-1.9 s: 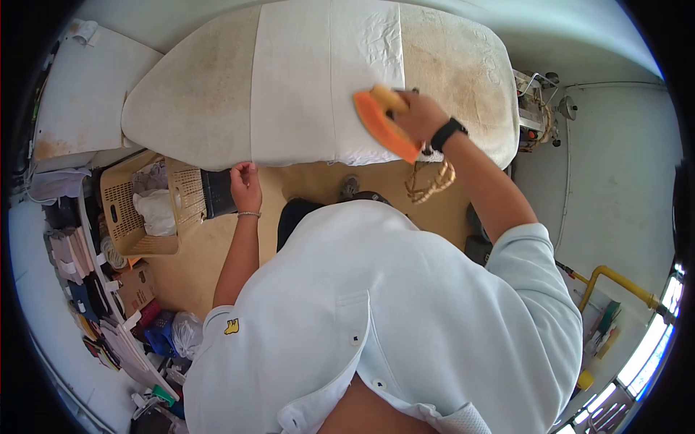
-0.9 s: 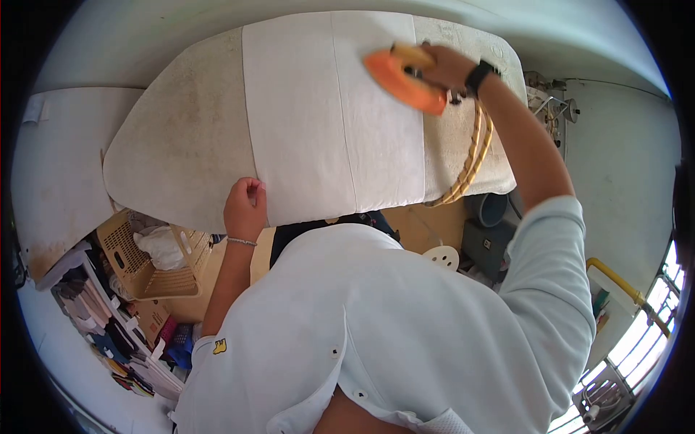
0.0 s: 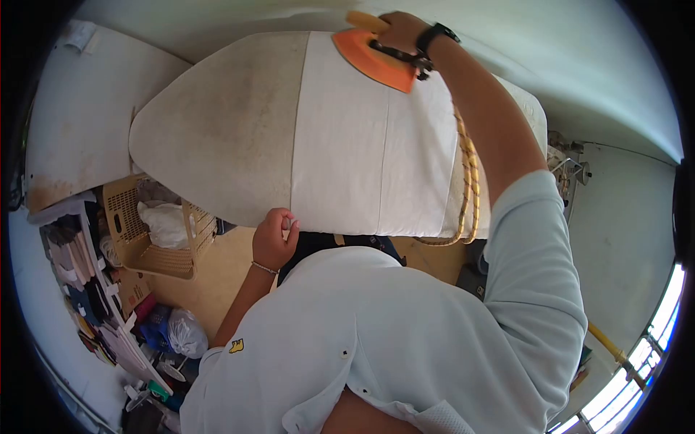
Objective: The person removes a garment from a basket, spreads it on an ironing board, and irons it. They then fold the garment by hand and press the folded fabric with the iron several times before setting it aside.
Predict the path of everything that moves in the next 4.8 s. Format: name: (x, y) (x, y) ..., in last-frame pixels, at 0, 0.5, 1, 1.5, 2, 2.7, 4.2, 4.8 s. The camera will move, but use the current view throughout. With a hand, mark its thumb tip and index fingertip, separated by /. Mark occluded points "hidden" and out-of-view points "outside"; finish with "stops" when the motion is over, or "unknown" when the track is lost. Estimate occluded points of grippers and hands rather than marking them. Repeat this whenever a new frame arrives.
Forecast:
orange iron with wooden handle: (375, 56) (308, 175) (452, 153) (443, 212) (535, 201) (554, 174) (556, 198) (556, 198)
white garment: (371, 141) (372, 138) (372, 138) (372, 138) (370, 135) (376, 157) (363, 227) (368, 240)
left hand: (296, 220)/(288, 214) (242, 248)/(239, 249) (236, 250)/(234, 249) (260, 228)/(259, 223) (279, 213)/(279, 205) (308, 262)/(295, 256) (297, 287)/(297, 280) (307, 301)/(297, 295)
right hand: (381, 37)/(378, 30) (320, 181)/(302, 171) (463, 146)/(464, 134) (454, 219)/(453, 198) (544, 197)/(545, 198) (566, 164)/(574, 160) (406, 290)/(407, 284) (406, 306)/(413, 299)

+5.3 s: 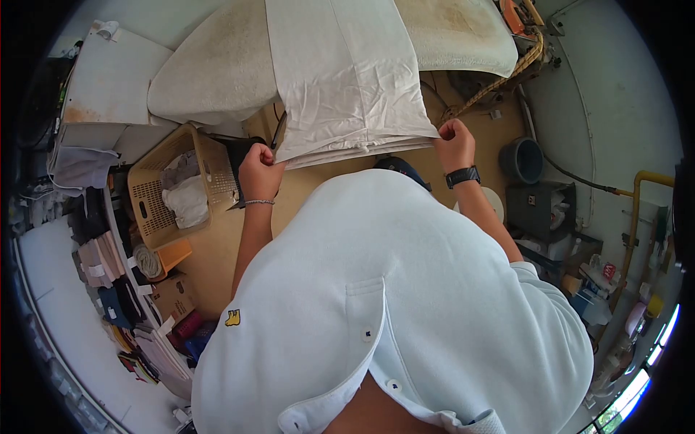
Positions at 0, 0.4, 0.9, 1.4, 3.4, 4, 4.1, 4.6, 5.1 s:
white garment: (347, 74) (344, 74) (342, 75) (344, 78) outside outside outside (334, 3) (334, 6)

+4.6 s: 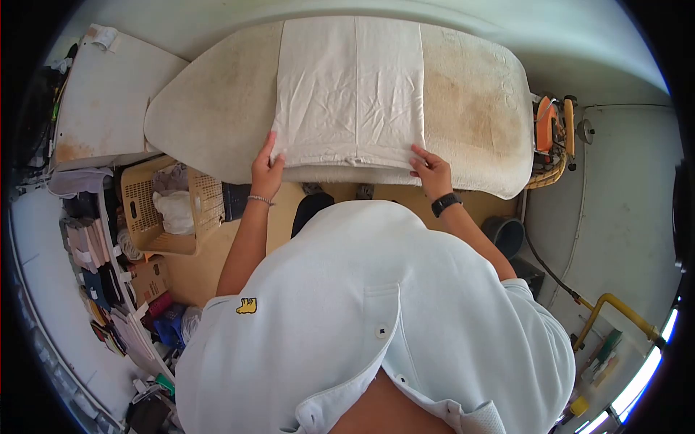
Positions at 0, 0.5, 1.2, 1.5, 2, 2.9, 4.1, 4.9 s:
orange iron with wooden handle: (549, 125) (549, 125) (549, 125) (549, 125) (549, 125) (499, 141) (491, 124) (489, 131)
white garment: (350, 95) (346, 105) (345, 109) (366, 104) (388, 110) (360, 114) (365, 107) (364, 116)
left hand: (282, 152)/(275, 130) (291, 154)/(288, 126) (337, 162)/(333, 153) (358, 169)/(374, 153) (362, 192)/(373, 155) stops
right hand: (411, 157)/(411, 145) (414, 161)/(416, 141) (396, 186)/(375, 159) (399, 182)/(378, 158) (483, 143)/(485, 117) (513, 136)/(515, 126) (425, 145)/(421, 142) (499, 120)/(511, 108)

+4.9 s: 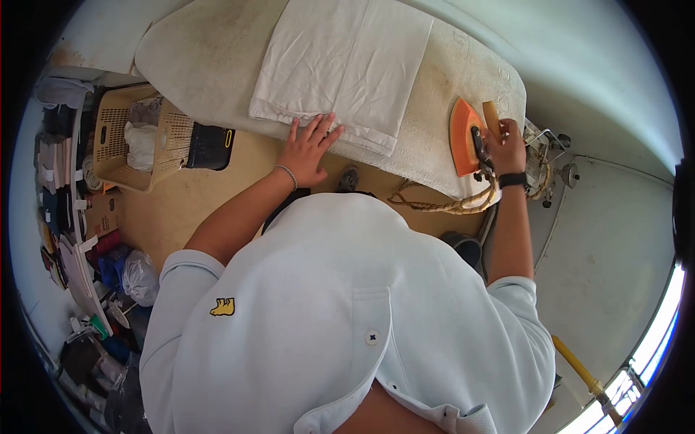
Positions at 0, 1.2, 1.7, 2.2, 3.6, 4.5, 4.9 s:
orange iron with wooden handle: (471, 137) (339, 129) (270, 111) (273, 53) (351, 89) (301, 65) (443, 72)
left hand: (320, 166)/(342, 125) (247, 99)/(244, 110) (209, 116)/(209, 122) (198, 194)/(198, 200) (215, 208)/(218, 210) (217, 223)/(217, 220) (215, 228)/(218, 230)
right hand: (485, 127)/(501, 120) (344, 130)/(345, 110) (267, 109)/(272, 92) (265, 40)/(275, 30) (360, 90)/(362, 73) (301, 54)/(304, 44) (454, 51)/(460, 63)

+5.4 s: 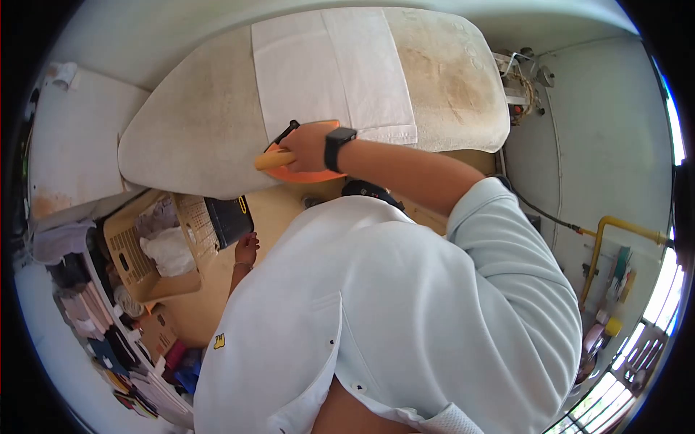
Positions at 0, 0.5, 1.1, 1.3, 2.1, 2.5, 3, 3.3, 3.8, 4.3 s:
orange iron with wooden handle: (299, 157) (409, 91) (439, 56) (492, 105) (514, 77) stops
white garment: (331, 81) (331, 81) (331, 81) (330, 80) (332, 80) (339, 73) outside outside (382, 293) (344, 288)
left hand: (254, 232)/(256, 232) (247, 237)/(249, 237) (268, 165)/(259, 162) (271, 159)/(258, 163) (272, 148)/(257, 151) (275, 120)/(282, 114) (233, 4)/outside unknown
right hand: (292, 166)/(289, 152) (414, 71)/(417, 69) (442, 37)/(447, 37) (498, 93)/(505, 94) (517, 51)/(531, 48) (389, 141)/(386, 124) outside unknown

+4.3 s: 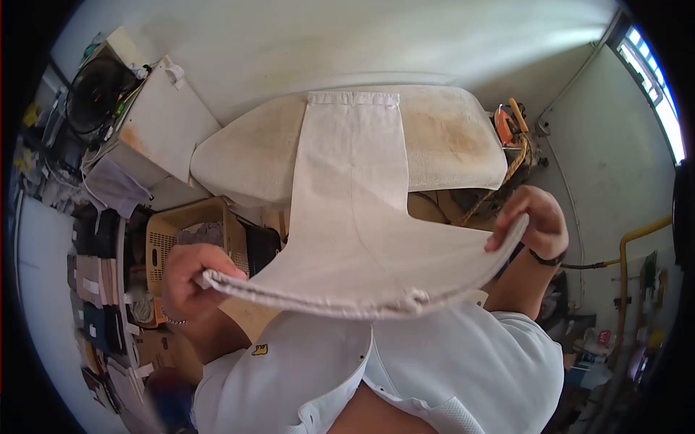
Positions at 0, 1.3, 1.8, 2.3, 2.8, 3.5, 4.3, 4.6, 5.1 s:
white garment: (353, 212) (349, 162) (348, 164) (350, 139) (352, 117) (364, 110) (362, 138) (360, 161) (361, 159)
left hand: (240, 295)/(237, 276) (305, 100)/(305, 98) (309, 99)/(308, 99) (291, 80)/(289, 77) (275, 22)/(277, 17) (307, 136)/(311, 126) (307, 139)/(309, 133) (312, 116)/(310, 120) (313, 116)/(304, 119)
right hand: (523, 228)/(510, 219) (395, 98)/(397, 98) (393, 99)/(397, 98) (418, 82)/(417, 77) (432, 21)/(426, 16) (440, 127)/(437, 121) (438, 127)/(433, 122) (401, 111)/(399, 110) (403, 111)/(410, 109)

